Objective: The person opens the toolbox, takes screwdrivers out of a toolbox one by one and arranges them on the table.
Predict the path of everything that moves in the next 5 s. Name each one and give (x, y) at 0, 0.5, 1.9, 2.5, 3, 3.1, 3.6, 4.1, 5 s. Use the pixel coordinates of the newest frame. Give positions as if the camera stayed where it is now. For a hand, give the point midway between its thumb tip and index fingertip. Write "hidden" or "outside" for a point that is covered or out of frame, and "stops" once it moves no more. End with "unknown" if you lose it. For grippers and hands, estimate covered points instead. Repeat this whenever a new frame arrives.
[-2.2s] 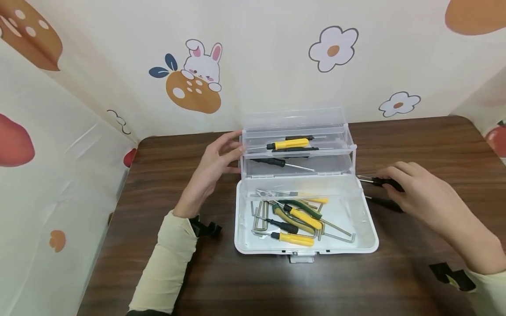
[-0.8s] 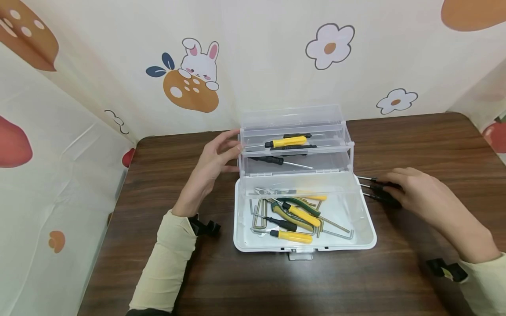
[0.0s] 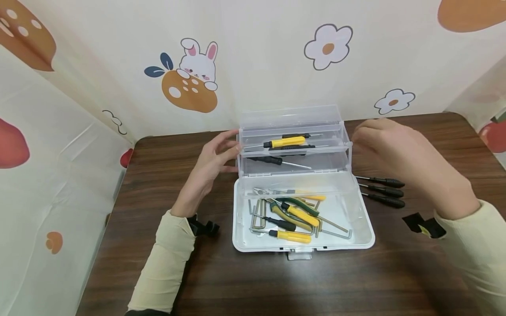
yellow-handled screwdriver: (279, 143) (279, 143) (284, 138) (334, 129) (379, 136) (383, 138) (380, 156) (374, 168) (373, 168)
right hand: (359, 149) (316, 135) (294, 139) (346, 134) (388, 140) (391, 142) (388, 159) (382, 168) (380, 148)

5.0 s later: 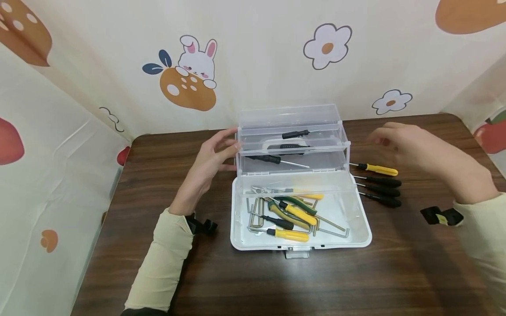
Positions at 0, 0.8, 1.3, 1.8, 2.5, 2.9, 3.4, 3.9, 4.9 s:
black-handled screwdriver: (292, 147) (292, 147) (292, 147) (290, 146) (291, 145) (296, 141) (309, 139) (369, 170) (380, 209)
right hand: (378, 148) (312, 132) (285, 147) (287, 148) (289, 149) (293, 148) (301, 149) (359, 178) (371, 215)

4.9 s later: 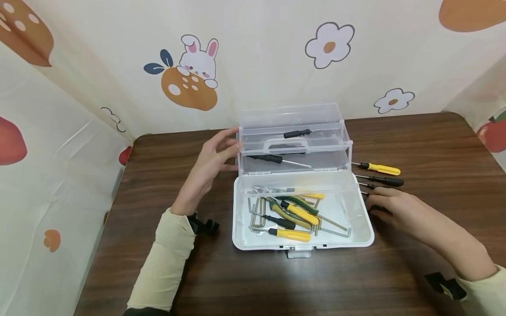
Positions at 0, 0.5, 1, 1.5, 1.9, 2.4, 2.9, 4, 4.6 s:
black-handled screwdriver: (304, 133) (304, 133) (304, 133) (298, 133) (293, 134) (291, 138) (297, 136) (382, 185) (388, 206)
right hand: (373, 215) (375, 195) (345, 150) (297, 137) (293, 140) (289, 144) (298, 140) (379, 187) (392, 208)

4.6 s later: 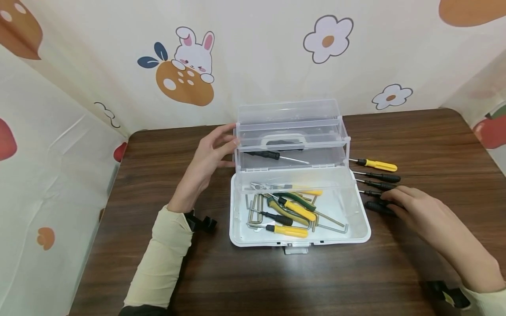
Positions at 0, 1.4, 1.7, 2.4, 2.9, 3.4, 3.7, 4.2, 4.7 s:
black-handled screwdriver: (385, 203) (397, 208) stops
yellow-handled screwdriver: (292, 205) (292, 205) (292, 205) (290, 206) (295, 211) (308, 213) (335, 202) (394, 191) (424, 205)
right hand: (388, 205) (317, 211) (300, 213) (295, 213) (303, 214) (318, 214) (346, 208) (404, 201) (435, 214)

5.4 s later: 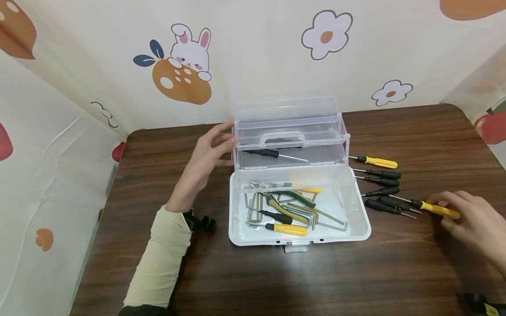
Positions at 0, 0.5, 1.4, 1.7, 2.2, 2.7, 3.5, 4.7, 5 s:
yellow-handled screwdriver: (281, 228) (281, 228) (281, 228) (281, 228) (279, 229) (278, 229) (289, 220) (390, 207) (406, 215)
right hand: (443, 213) (425, 203) (310, 223) (293, 230) (283, 236) (287, 230) (300, 218) (405, 218) (421, 222)

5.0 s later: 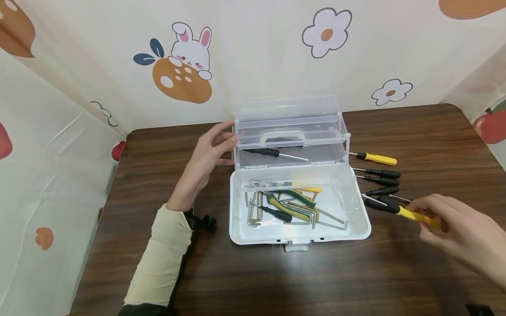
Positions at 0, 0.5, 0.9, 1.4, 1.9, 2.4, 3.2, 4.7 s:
yellow-handled screwdriver: (406, 213) (408, 223) stops
right hand: (421, 221) (421, 234) (415, 238) (415, 235) (386, 214) (308, 222) (276, 216) (292, 214)

